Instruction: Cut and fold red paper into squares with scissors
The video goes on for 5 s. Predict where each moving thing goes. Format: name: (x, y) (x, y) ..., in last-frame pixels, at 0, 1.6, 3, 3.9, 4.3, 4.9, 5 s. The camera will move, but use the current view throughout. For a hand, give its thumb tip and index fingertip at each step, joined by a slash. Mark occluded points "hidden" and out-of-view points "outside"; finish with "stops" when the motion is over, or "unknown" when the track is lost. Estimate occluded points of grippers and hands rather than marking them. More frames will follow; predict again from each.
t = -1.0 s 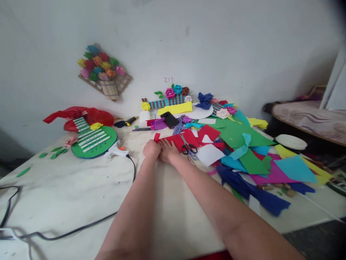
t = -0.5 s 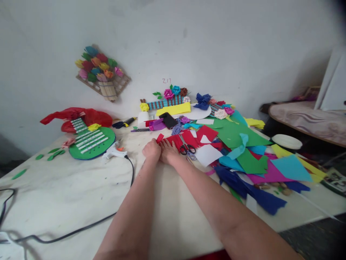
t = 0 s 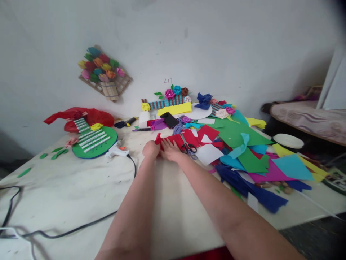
black-handled scissors: (187, 146) hidden (195, 138) (189, 138) (196, 122) (192, 116) (185, 119)
left hand: (159, 145)/(157, 146) (158, 142)/(157, 144) (158, 142)/(157, 143) (155, 141)/(154, 142) stops
right hand: (159, 149)/(162, 141) (186, 148)/(186, 143) (192, 144)/(197, 142) (190, 144)/(186, 139) (193, 131)/(194, 126) (193, 126)/(195, 121) (186, 128)/(189, 124)

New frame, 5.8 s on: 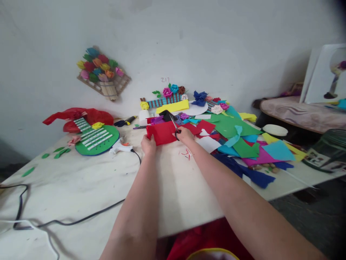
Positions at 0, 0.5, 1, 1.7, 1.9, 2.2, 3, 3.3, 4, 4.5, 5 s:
red paper sheet with folded end: (162, 133) (159, 132) (159, 131) (160, 130) (159, 130) (157, 130) (156, 131) stops
black-handled scissors: (175, 126) (173, 126) (174, 133) (179, 146) (175, 145) (170, 143) (167, 142) stops
right hand: (173, 133)/(177, 131) (171, 132)/(174, 129) (166, 132)/(171, 136) (177, 145)/(178, 152) (171, 141)/(172, 149) (167, 136)/(167, 146) (164, 137)/(165, 146) stops

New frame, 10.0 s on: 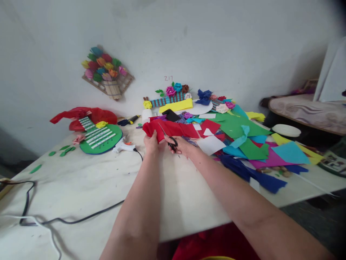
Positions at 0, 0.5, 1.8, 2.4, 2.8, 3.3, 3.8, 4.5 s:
right hand: (165, 137)/(168, 144) (164, 137)/(168, 143) (165, 136)/(169, 143) (164, 137)/(169, 142) (164, 138)/(169, 142) (164, 137)/(170, 142) (165, 137)/(166, 134) (162, 133)/(167, 139)

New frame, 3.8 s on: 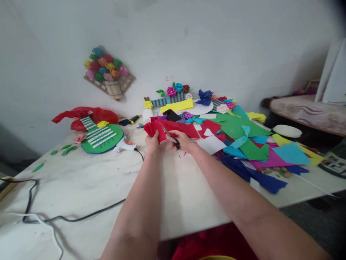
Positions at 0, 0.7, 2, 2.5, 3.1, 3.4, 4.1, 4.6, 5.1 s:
right hand: (166, 137)/(166, 134) (163, 133)/(168, 139) (162, 134)/(167, 139) (163, 133)/(167, 136) (161, 132)/(166, 136) stops

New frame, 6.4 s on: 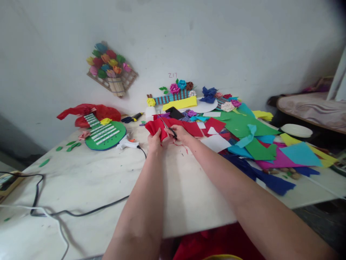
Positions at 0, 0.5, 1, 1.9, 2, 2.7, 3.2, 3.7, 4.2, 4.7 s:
black-handled scissors: (170, 129) (169, 128) (169, 128) (169, 127) (169, 128) (169, 128) (169, 126) (169, 127) (173, 125) (185, 118)
red paper offcut strip: hidden hidden hidden hidden hidden hidden hidden hidden (190, 128) (175, 126)
right hand: (164, 129)/(169, 133) (164, 125)/(169, 132) (163, 126)/(169, 131) (164, 125)/(168, 131) (164, 125)/(169, 131) (164, 126)/(170, 132) (165, 124)/(170, 131) (163, 126)/(170, 131) (172, 119)/(168, 130) (186, 117)/(182, 123)

